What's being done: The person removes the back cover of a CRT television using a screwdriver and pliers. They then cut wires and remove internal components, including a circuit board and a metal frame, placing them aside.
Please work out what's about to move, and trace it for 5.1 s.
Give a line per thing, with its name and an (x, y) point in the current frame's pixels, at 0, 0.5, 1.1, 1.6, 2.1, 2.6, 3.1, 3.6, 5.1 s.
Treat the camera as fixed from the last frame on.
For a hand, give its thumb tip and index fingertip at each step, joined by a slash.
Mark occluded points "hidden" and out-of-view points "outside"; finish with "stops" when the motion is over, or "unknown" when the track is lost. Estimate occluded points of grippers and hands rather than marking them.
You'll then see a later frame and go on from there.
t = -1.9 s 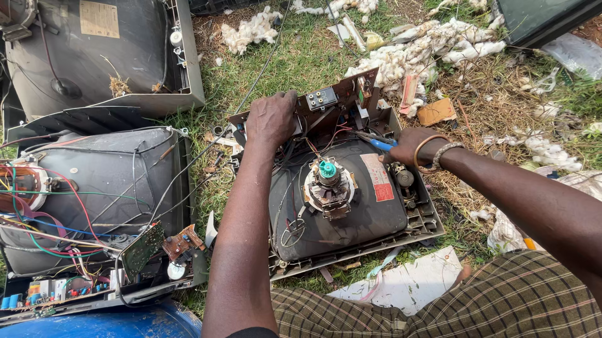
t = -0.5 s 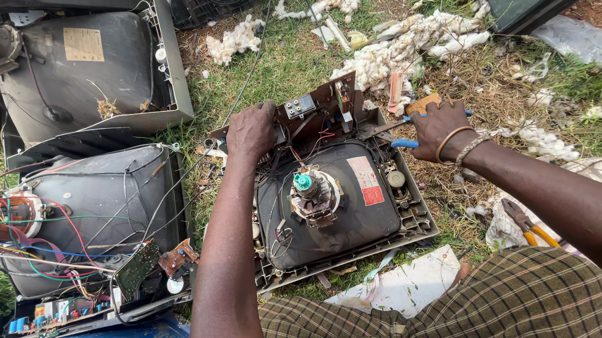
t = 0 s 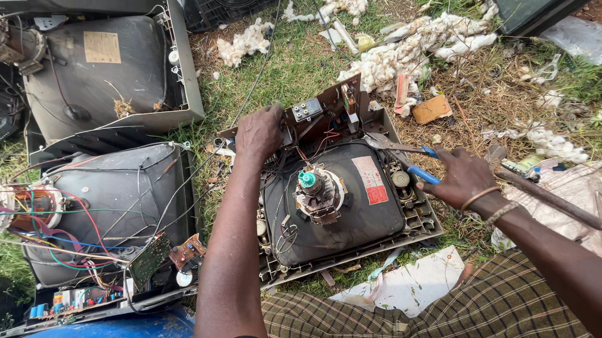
open CRT television with red label: (329, 197) (329, 197) (329, 197) (329, 197) (329, 197) (325, 203) (330, 196) (327, 182) (327, 182)
blue-handled pliers: (404, 157) (423, 162) (411, 150) (425, 154) (434, 164) (438, 163) (464, 177) (434, 192) (442, 196)
brown circuit board: (303, 120) (274, 123) (273, 118) (271, 134) stops
left hand: (274, 122)/(275, 117) (351, 119)/(336, 76) (327, 114)/(309, 91) (271, 129)/(245, 92) (203, 194)/(198, 201) (267, 274)/(267, 274) (306, 264)/(300, 258) (302, 255)/(295, 248) (315, 234)/(310, 222)
right hand: (420, 189)/(435, 155) (416, 194)/(442, 166) (405, 185)/(427, 163) (417, 186)/(430, 172) (421, 188)/(433, 173) (423, 183)/(429, 179) (453, 199)/(471, 196) (432, 222)/(457, 200) (444, 191)/(452, 181)

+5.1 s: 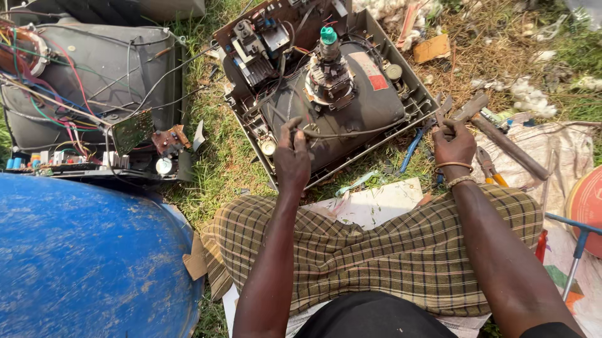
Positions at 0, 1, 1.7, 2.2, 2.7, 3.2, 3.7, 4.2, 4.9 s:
blue T-handle socket wrench: (578, 252) (578, 252) (578, 252) (578, 252) outside (496, 214) (335, 165) (351, 155) (314, 172)
left hand: (306, 134)/(303, 122) (345, 155)/(342, 161) (297, 145)/(283, 141) (340, 195)/(335, 183) (338, 203)/(337, 196) (288, 185)/(292, 180) (292, 186)/(292, 160) (296, 183)/(308, 168) (310, 177)/(304, 157)
right hand: (438, 127)/(448, 119) (408, 128)/(414, 118) (451, 126)/(455, 125) (582, 176)/(578, 176) outside unknown

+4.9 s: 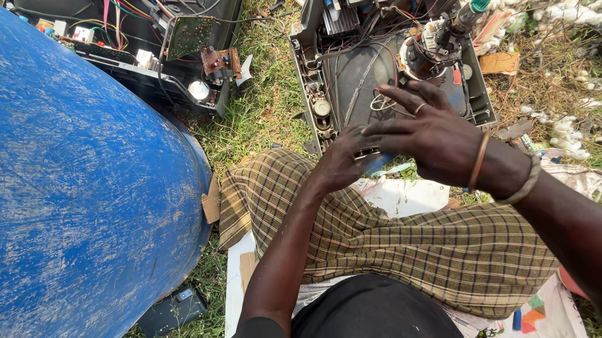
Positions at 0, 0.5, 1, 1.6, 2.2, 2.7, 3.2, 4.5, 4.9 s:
blue T-handle socket wrench: (386, 155) (390, 136) (396, 147) (404, 135) (393, 161) (387, 128) (381, 143) (407, 129) (454, 141)
left hand: (377, 158)/(381, 136) (394, 154)/(394, 150) (389, 147)/(388, 147) (386, 150)/(384, 145) (383, 149)/(385, 144) (375, 147)/(380, 144) (365, 155)/(378, 140) (361, 159)/(345, 144) (357, 157)/(344, 142)
right hand: (399, 147)/(376, 143) (403, 165)/(387, 143) (401, 162)/(415, 144) (409, 150)/(427, 135) (397, 171)/(401, 141) (481, 106)/(462, 98) (371, 151)/(378, 139) (395, 139)/(403, 118) (429, 134)/(427, 126)

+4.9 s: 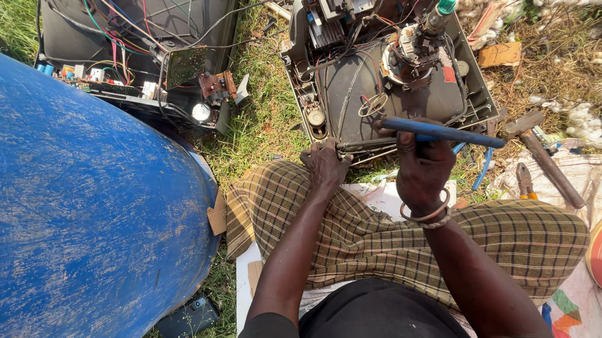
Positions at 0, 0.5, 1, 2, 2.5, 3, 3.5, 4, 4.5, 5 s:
open CRT television with red label: (388, 84) (388, 84) (388, 84) (388, 84) (388, 84) (388, 84) (388, 84) (388, 84) (402, 90) (383, 98)
blue T-handle socket wrench: (423, 134) (512, 191) (512, 205) (503, 216) (513, 215) (511, 222) (503, 216) (508, 216) (509, 214) (522, 220)
left hand: (351, 158)/(337, 145) (343, 160)/(336, 155) (350, 152)/(339, 147) (324, 156)/(323, 154) (332, 165)/(321, 163) (378, 151)/(372, 149) (472, 174)/(466, 169) (322, 153)/(323, 150) (361, 166)/(361, 170) (333, 154)/(339, 151)
right hand: (402, 130)/(400, 122) (533, 179)/(526, 178) (509, 192)/(503, 186) (531, 208)/(518, 203) (532, 204)/(525, 200) (532, 209)/(525, 202) (519, 206)/(512, 201) (537, 206)/(530, 203) (537, 202)/(527, 197) (549, 210)/(539, 203)

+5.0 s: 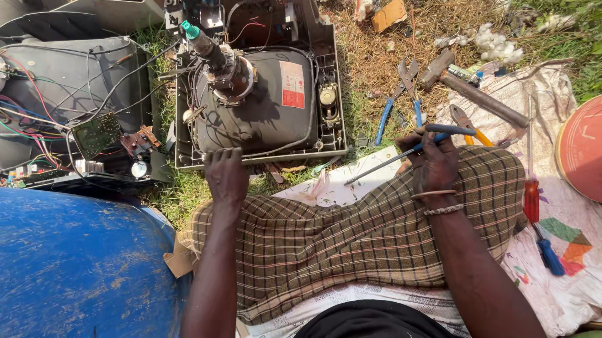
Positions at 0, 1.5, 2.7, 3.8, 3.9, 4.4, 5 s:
open CRT television with red label: (259, 94) (246, 113) stops
blue T-handle socket wrench: (416, 148) (325, 144) (284, 153) (290, 166) (286, 144) (293, 154) (289, 156)
left hand: (240, 159)/(247, 154) (303, 172)/(303, 164) (301, 154)/(303, 147) (306, 157)/(304, 147) (304, 156)/(300, 149) (305, 157)/(301, 154) (304, 162)/(300, 155)
right hand: (430, 130)/(422, 127) (297, 150)/(305, 146) (256, 209)/(264, 168) (295, 184)/(285, 157) (300, 199)/(304, 172) (263, 182)/(288, 143) (253, 200)/(271, 147)

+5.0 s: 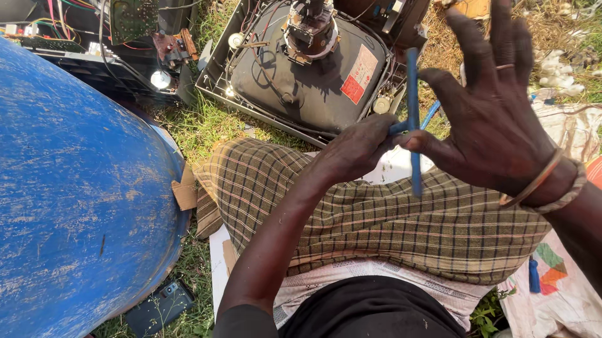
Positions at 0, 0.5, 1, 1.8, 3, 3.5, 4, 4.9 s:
open CRT television with red label: (309, 64) (309, 64) (309, 64) (309, 64) (309, 64) (309, 64) (309, 64) (319, 72)
blue T-handle socket wrench: (404, 126) (394, 116) (394, 116) (355, 105) (301, 114) (270, 116) (370, 148) outside
left hand: (395, 139)/(390, 130) (381, 138)/(377, 129) (376, 143)/(368, 128) (363, 142)/(360, 133) (363, 142)/(362, 138) (339, 139)/(337, 136) (387, 189)/(386, 189) (298, 110)/(272, 114)
right hand: (394, 156)/(409, 108) (406, 133)/(404, 112) (383, 131)/(390, 108) (364, 142)/(358, 135) (400, 164)/(393, 155) (525, 176)/(522, 167) outside outside

